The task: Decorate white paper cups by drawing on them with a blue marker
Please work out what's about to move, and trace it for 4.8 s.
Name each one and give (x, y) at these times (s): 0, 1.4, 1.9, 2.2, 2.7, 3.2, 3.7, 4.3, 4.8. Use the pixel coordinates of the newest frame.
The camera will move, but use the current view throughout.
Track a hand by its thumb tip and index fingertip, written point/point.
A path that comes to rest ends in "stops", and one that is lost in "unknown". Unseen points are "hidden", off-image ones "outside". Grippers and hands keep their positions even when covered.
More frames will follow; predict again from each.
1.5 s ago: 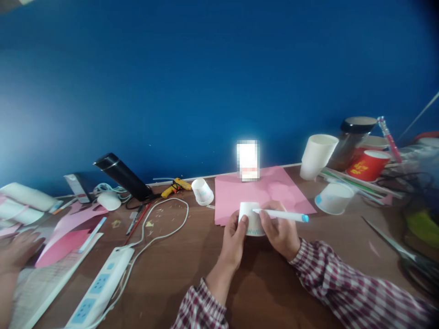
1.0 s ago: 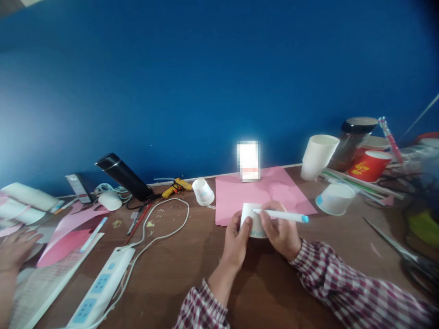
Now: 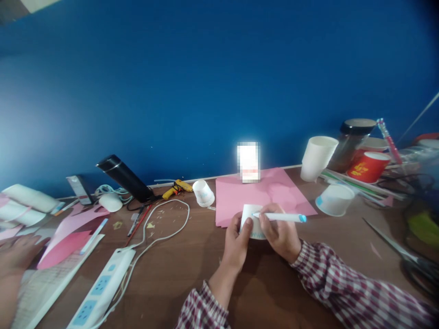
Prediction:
white paper cup: (253, 221) (253, 221) (253, 222) (253, 221) (248, 218) (244, 217) stops
left hand: (250, 219)/(252, 212) (249, 219)/(251, 213) (249, 219)/(251, 213) (249, 219)/(252, 213) (241, 215)/(246, 211) (233, 213)/(248, 210) stops
right hand: (262, 214)/(261, 216) (267, 210)/(267, 212) (265, 211)/(264, 213) (266, 211)/(265, 213) (268, 209)/(266, 207) (260, 217)/(257, 217) stops

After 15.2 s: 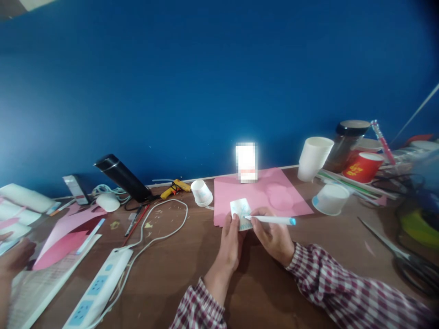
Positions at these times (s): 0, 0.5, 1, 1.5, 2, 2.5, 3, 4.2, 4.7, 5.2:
left hand: (237, 215)/(244, 211) (237, 215)/(243, 211) (237, 215)/(245, 212) (236, 214)/(245, 211) (241, 217)/(245, 211) (241, 217)/(244, 211) (243, 217)/(245, 211) (246, 219)/(245, 212) stops
right hand: (253, 218)/(251, 218) (254, 217)/(252, 218) (256, 213)/(254, 215) (258, 215)/(256, 215) (260, 213)/(257, 212) stops

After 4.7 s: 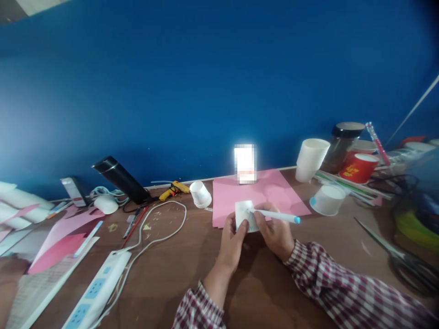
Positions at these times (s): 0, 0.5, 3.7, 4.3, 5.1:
left hand: (245, 221)/(242, 213) (246, 220)/(244, 213) (243, 218)/(243, 213) (236, 217)/(241, 212) (240, 218)/(242, 210)

